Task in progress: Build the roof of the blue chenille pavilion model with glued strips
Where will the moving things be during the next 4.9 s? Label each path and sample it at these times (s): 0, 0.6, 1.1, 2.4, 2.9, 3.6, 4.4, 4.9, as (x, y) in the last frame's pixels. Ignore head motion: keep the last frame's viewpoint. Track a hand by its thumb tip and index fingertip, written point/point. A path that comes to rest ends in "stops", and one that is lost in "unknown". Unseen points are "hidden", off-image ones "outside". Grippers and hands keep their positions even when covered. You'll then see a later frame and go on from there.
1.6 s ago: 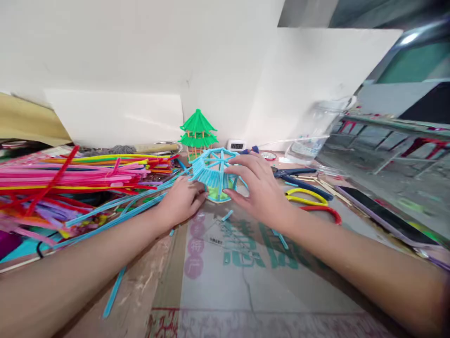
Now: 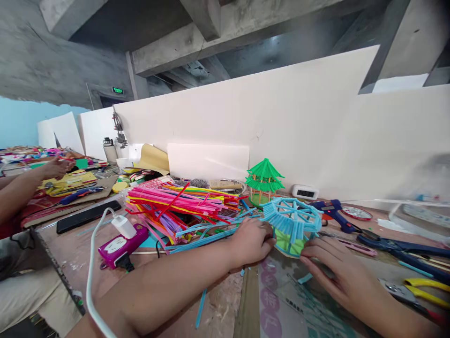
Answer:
right hand: (305, 261)/(299, 257) (306, 257)/(308, 267) (312, 244)/(302, 255) (325, 242)/(332, 269) (339, 247)/(320, 234) (385, 220)/(385, 236) (361, 230)/(348, 224) (319, 270)/(319, 237)

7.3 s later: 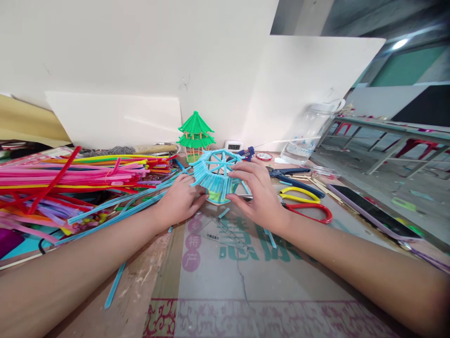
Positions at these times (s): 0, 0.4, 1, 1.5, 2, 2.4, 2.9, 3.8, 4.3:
right hand: (227, 196)/(229, 176) (227, 197)/(229, 176) (229, 195)/(230, 173) (226, 196)/(228, 176) (225, 197)/(228, 172) (227, 194)/(227, 175) (226, 195)/(227, 174) (242, 176)/(247, 174) (261, 149)/(263, 143)

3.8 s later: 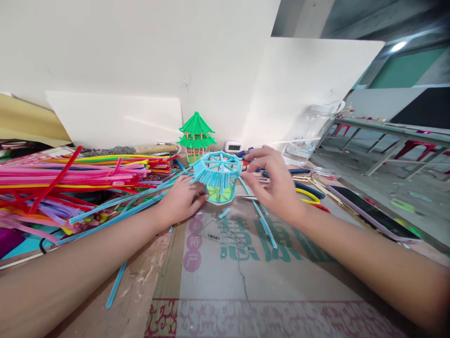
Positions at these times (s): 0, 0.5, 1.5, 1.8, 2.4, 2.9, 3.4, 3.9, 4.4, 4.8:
right hand: (243, 177)/(248, 175) (262, 150)/(264, 144) (268, 146)/(264, 148) (265, 155)/(264, 144) (263, 147)/(274, 172) (261, 150)/(273, 163) (297, 126)/(303, 122) (288, 131)/(299, 139) (303, 119)/(311, 144) (299, 130)/(294, 129)

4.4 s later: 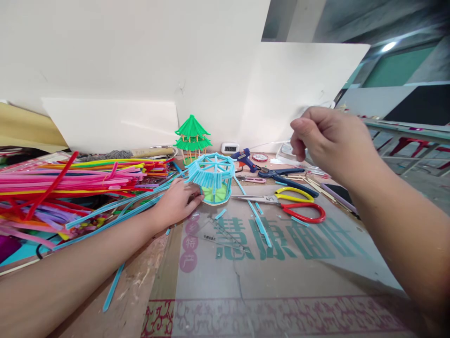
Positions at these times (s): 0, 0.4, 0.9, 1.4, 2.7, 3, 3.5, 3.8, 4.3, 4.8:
short blue chenille strip: (220, 214) (220, 214) (220, 214) (220, 214) (219, 217) (226, 184) (225, 181) stops
right hand: (290, 121)/(299, 145) (288, 132)/(283, 131) (280, 134)/(271, 128) (240, 183)/(234, 178) (225, 213)/(223, 217) (228, 189)/(227, 190) (226, 182)/(228, 189) (223, 182)/(225, 190) stops

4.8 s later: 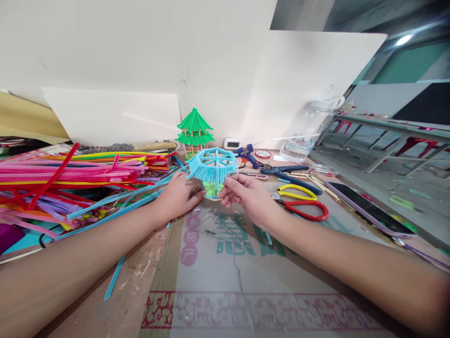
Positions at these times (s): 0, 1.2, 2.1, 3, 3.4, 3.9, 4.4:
short blue chenille strip: (226, 175) (216, 204) (209, 197) (210, 207) stops
right hand: (224, 179)/(226, 187) (223, 209)/(224, 212) (215, 210)/(218, 211) (247, 203)/(256, 204) (236, 215)/(243, 219) (253, 159)/(261, 151) (246, 163)/(247, 159)

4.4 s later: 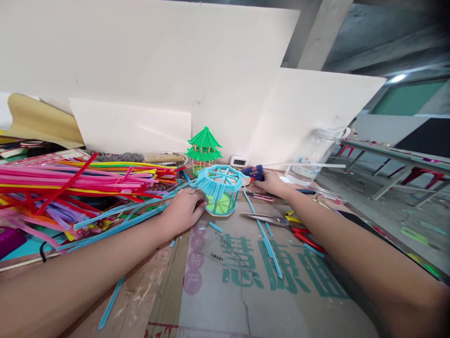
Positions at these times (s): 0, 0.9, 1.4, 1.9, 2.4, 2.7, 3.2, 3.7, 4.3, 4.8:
dark blue hot glue gun: (256, 174) (284, 193) (274, 201) (274, 201) (275, 200) (276, 200) (276, 198) (277, 198) (276, 201) (275, 201)
right hand: (252, 183)/(253, 179) (273, 200)/(266, 207) (262, 208)/(271, 222) (262, 208)/(261, 207) (261, 206)/(254, 198) (261, 205)/(257, 203) (263, 205)/(258, 199) (263, 203)/(256, 198) (261, 205)/(254, 195) (261, 207)/(256, 200)

